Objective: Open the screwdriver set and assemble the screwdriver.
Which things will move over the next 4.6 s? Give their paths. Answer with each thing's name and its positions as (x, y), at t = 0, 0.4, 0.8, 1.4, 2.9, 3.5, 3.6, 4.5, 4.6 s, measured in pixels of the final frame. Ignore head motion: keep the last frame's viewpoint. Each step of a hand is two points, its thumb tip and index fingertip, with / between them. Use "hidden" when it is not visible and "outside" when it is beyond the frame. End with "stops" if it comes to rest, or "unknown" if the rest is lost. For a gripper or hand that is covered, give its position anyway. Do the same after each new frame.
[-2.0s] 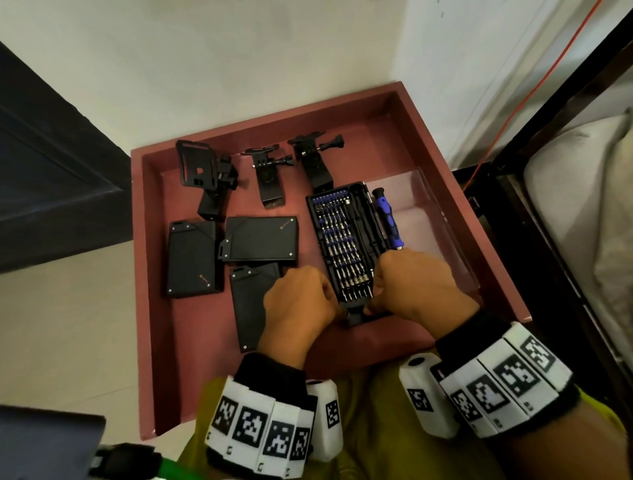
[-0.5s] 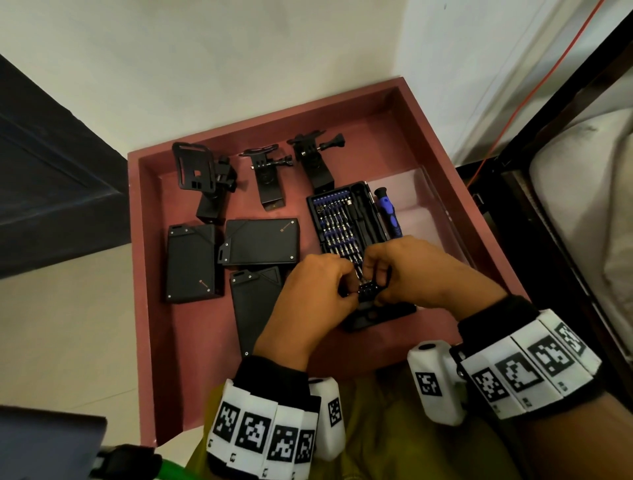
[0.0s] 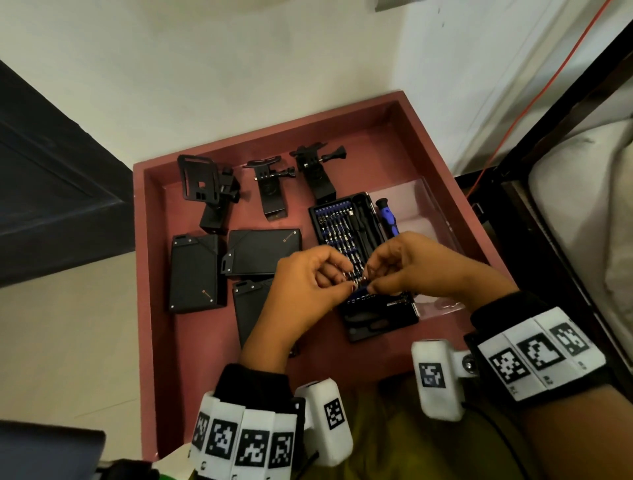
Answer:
blue bit holder strip with bits: (360, 285) (329, 238) (323, 226) (328, 243) (324, 230) (326, 231) (327, 231) (335, 245) (336, 248)
left hand: (352, 286)/(354, 273) (332, 247)/(327, 240) (327, 234)/(322, 225) (320, 229)/(339, 237) (319, 228)/(317, 228) (322, 230)/(320, 230) (324, 231)/(322, 230) (333, 244)/(331, 244) (334, 244)/(334, 242)
right hand: (369, 291)/(366, 285) (344, 241)/(342, 233) (343, 226)/(337, 218) (338, 231)/(325, 221) (340, 226)/(340, 228) (342, 218)/(339, 225) (342, 217)/(341, 225) (372, 221)/(361, 222) (364, 221)/(351, 230)

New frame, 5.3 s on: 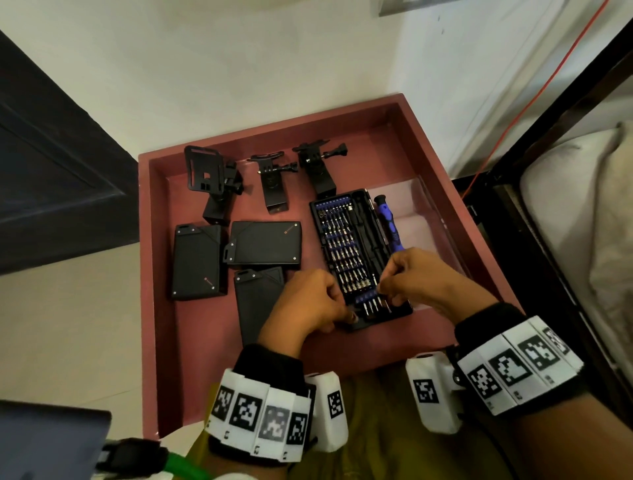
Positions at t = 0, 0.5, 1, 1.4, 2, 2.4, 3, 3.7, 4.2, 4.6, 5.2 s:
blue and black screwdriver: (396, 240) (396, 240) (396, 240) (396, 240) (396, 240) (396, 240) (395, 238) (322, 227) (345, 224) (333, 229) (334, 233)
left hand: (354, 318)/(339, 308) (353, 306)/(335, 305) (344, 298)/(334, 301) (346, 295)/(333, 300) (351, 293)/(330, 297) (351, 295)/(331, 300) (313, 224)/(317, 241) (274, 198)/(297, 201) (315, 233)/(335, 240) (333, 237)/(339, 224) (335, 246)/(339, 230)
right hand: (376, 285)/(384, 286) (370, 290)/(373, 287) (372, 289)/(370, 284) (377, 275)/(368, 264) (371, 310)/(383, 285) (369, 309)/(384, 281) (388, 251)/(413, 255) (332, 239)/(328, 234) (362, 201)/(358, 197) (383, 207)/(379, 177) (386, 183)/(394, 173)

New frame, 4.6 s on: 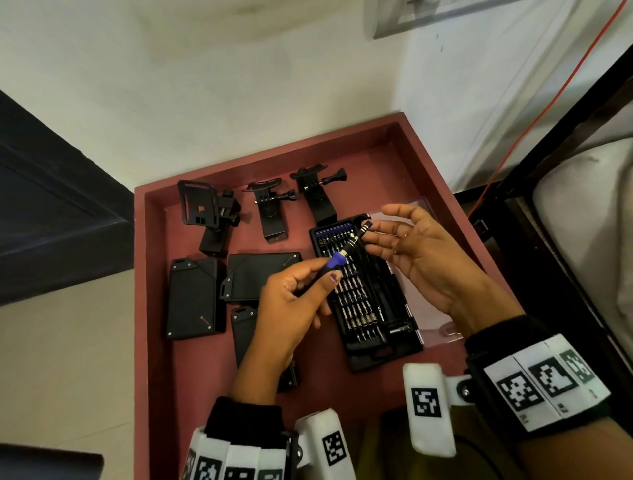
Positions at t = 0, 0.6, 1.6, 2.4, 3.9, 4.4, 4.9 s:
blue and black screwdriver: (332, 264) (333, 270) (327, 271) (324, 265) (291, 253) (295, 251) (298, 251)
small silver screwdriver bit: hidden (386, 227) (374, 231) (369, 218) (340, 219) (346, 218) (351, 216)
left hand: (333, 273)/(339, 259) (336, 282)/(338, 267) (337, 283)/(334, 268) (324, 274)/(332, 266) (265, 296)/(238, 270) (250, 287)/(239, 278) (267, 290)/(243, 268)
right hand: (386, 238)/(381, 206) (388, 216)/(396, 205) (378, 227)/(381, 226) (379, 213)/(362, 218) (316, 220)/(323, 237) (318, 221)/(327, 237) (316, 222)/(328, 236)

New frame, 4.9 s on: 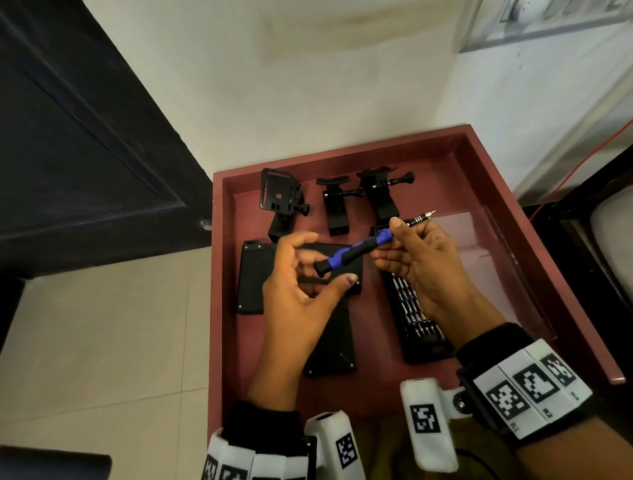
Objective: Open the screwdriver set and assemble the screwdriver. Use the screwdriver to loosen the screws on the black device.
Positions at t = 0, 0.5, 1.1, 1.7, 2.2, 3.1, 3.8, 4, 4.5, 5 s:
blue and black screwdriver: (374, 241) (378, 242) (369, 244) (408, 243) (395, 264) (385, 265) (385, 247) (408, 199) (382, 199) (378, 202)
small silver screwdriver bit: (431, 213) (432, 214) (383, 234) (339, 251) (338, 259) (350, 276) (334, 275) (337, 245) (300, 243) (299, 242)
flat black device with corner screws: (331, 335) (331, 335) (331, 335) (327, 333) (330, 329) (346, 286) (331, 284) (331, 287) (325, 282) (326, 283)
left hand: (346, 273)/(330, 249) (342, 276)/(340, 253) (364, 264)/(357, 248) (338, 324)/(299, 328) (356, 325)/(301, 311) (301, 257)/(308, 285) (280, 254)/(346, 247) (277, 253)/(353, 250) (271, 245)/(334, 244) (273, 245)/(333, 244)
right hand: (396, 216)/(406, 230) (399, 216)/(408, 233) (362, 255)/(360, 221) (407, 227)/(400, 241) (388, 245)/(367, 264) (382, 245)/(365, 258) (392, 219)/(372, 236) (425, 173)/(402, 190) (389, 191)/(380, 187) (379, 199)/(372, 189)

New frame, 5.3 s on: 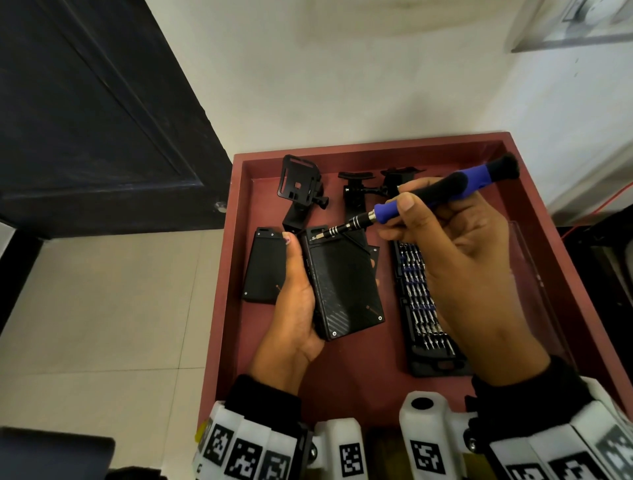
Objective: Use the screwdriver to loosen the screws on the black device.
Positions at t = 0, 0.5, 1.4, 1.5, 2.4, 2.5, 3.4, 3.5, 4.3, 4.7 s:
blue and black screwdriver: (408, 203) (412, 202) (405, 212) (406, 222) (429, 213) (418, 205) (408, 203) (408, 209) (411, 214) (412, 214)
small silver screwdriver bit: (318, 237) (322, 235) (325, 239) (327, 241) (347, 245) (342, 243) stops
flat black device with corner screws: (342, 282) (343, 282) (342, 283) (343, 285) (353, 291) stops
left hand: (293, 235)/(354, 242) (295, 235)/(356, 243) (298, 233)/(350, 243) (298, 233)/(351, 247) (321, 237)/(362, 255) (320, 235)/(360, 254) (313, 236)/(355, 254) (313, 235)/(355, 256) (315, 236)/(357, 259) (318, 240)/(361, 258)
right hand: (408, 200)/(401, 189) (410, 200)/(404, 191) (390, 236)/(409, 215) (395, 242)/(414, 225) (398, 195)/(433, 180) (400, 204)/(419, 188) (399, 216)/(411, 194) (401, 217)/(421, 198) (386, 207)/(444, 192) (383, 208)/(406, 195)

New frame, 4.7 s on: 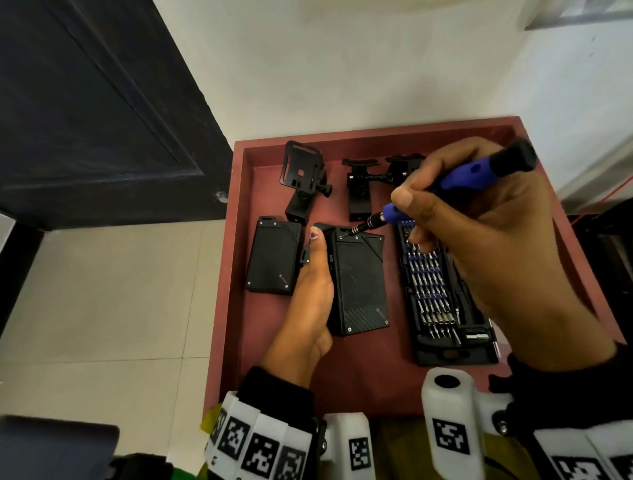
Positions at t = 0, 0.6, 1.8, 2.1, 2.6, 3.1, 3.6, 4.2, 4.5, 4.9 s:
blue and black screwdriver: (423, 199) (412, 199) (411, 198) (409, 198) (437, 197) (444, 194) (437, 196) (436, 208) (418, 195) (434, 204)
small silver screwdriver bit: (347, 234) (340, 234) (341, 236) (340, 236) (340, 225) (354, 229) (350, 229) (357, 236) (352, 235) (361, 239)
left hand: (323, 228)/(366, 247) (314, 225)/(357, 246) (317, 229)/(361, 250) (316, 227)/(359, 248) (316, 222)/(357, 250) (311, 224)/(352, 246) (312, 224)/(351, 244) (319, 224)/(357, 247) (314, 226)/(356, 247) (324, 226)/(361, 248)
right hand: (393, 193)/(418, 178) (388, 198)/(434, 195) (394, 208)/(399, 191) (387, 202)/(397, 187) (423, 205)/(435, 182) (433, 192)/(452, 178) (429, 194)/(445, 177) (394, 195)/(438, 171) (398, 207)/(406, 190) (392, 197)/(439, 177)

